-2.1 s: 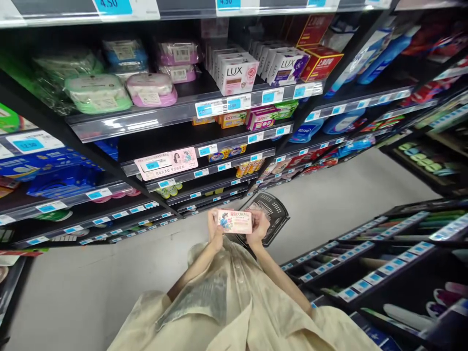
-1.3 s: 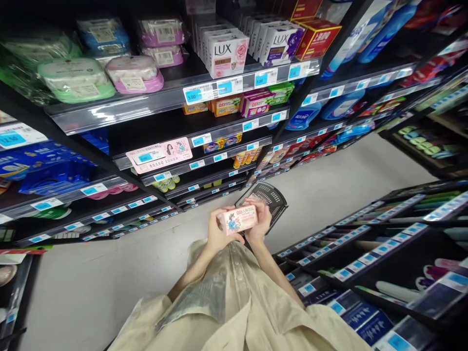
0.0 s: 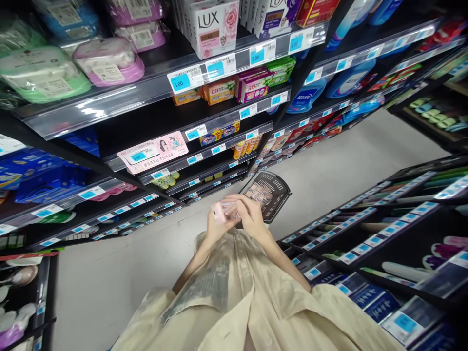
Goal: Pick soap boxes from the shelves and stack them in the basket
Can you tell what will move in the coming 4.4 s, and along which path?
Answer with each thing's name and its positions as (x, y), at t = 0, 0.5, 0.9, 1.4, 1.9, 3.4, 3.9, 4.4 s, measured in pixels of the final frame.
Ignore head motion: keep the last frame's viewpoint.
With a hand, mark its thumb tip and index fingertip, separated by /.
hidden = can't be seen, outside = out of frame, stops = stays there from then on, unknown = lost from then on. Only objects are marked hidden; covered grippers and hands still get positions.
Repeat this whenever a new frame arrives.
pink soap box: (225, 211) (218, 214) (220, 216) (218, 219) (227, 222) (236, 211) (218, 190) (148, 125)
left hand: (239, 222)/(227, 205) (227, 226)/(222, 206) (225, 228)/(228, 207) (215, 232)/(208, 206) (224, 231)/(222, 214) (240, 214)/(232, 204) (219, 193)/(214, 183) (143, 122)/(138, 108)
right hand: (233, 202)/(227, 197) (227, 233)/(224, 202) (232, 228)/(229, 204) (231, 232)/(230, 207) (235, 225)/(233, 207) (241, 207)/(229, 203) (230, 217)/(223, 217) (237, 220)/(232, 223)

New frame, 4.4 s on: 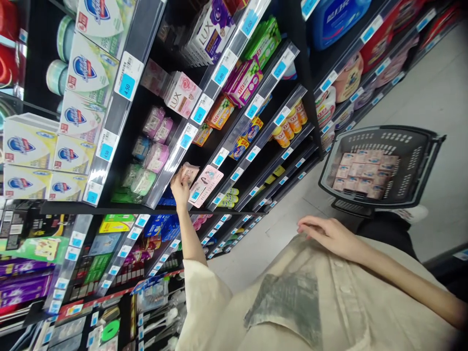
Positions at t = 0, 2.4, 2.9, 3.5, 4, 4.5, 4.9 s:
right hand: (298, 226)/(298, 230) (293, 218)/(292, 222) (295, 217)/(295, 222) (304, 229)/(303, 229) (313, 230)/(311, 229) (342, 215)/(341, 213) (407, 197)/(398, 192)

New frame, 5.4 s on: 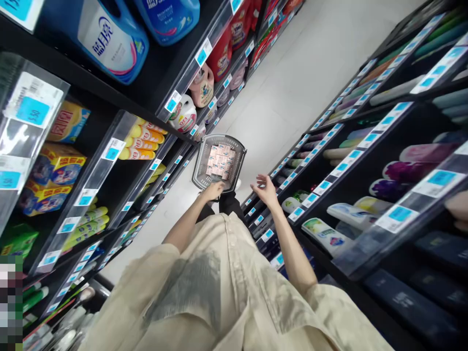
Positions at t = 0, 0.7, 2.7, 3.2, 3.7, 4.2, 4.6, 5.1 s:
pink soap box: hidden hidden hidden hidden (151, 291) (148, 298) (139, 316) (139, 327)
left hand: (221, 190)/(223, 187) (193, 185)/(200, 181) (229, 208)/(237, 194) unknown
right hand: (249, 185)/(256, 176) (226, 173)/(229, 160) unknown

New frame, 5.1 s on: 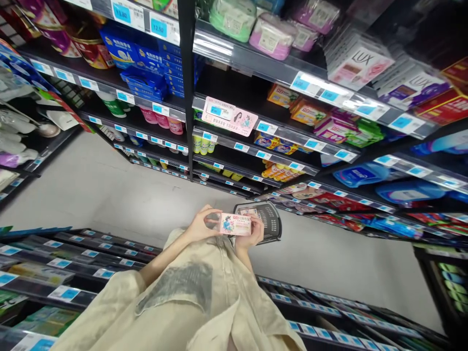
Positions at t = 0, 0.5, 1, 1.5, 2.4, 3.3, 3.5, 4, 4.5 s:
left hand: (223, 236)/(223, 212) (219, 234)/(218, 220) (224, 233)/(225, 211) (224, 235)/(226, 215) (223, 234)/(224, 215) stops

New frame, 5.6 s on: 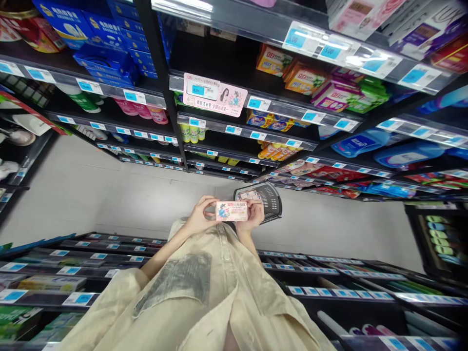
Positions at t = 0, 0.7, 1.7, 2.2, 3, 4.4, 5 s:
pink soap box: (232, 211) (222, 209) (200, 205) stops
left hand: (222, 221)/(220, 202) (217, 221)/(217, 203) (211, 219)/(208, 198) stops
right hand: (257, 207)/(252, 214) (242, 202)/(233, 203) (209, 220)/(213, 196) (210, 214)/(215, 197) (212, 214)/(216, 199) stops

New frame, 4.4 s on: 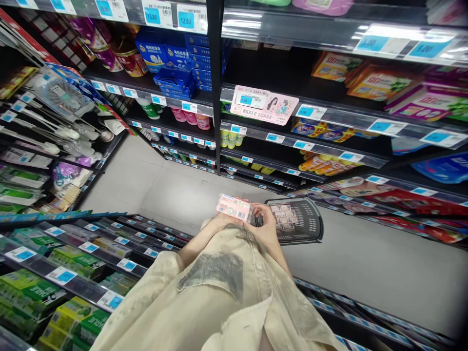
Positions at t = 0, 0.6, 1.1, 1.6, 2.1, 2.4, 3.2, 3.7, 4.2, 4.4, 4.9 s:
right hand: (243, 219)/(252, 206) (244, 220)/(252, 207) (244, 220)/(251, 205) (254, 215)/(257, 206) stops

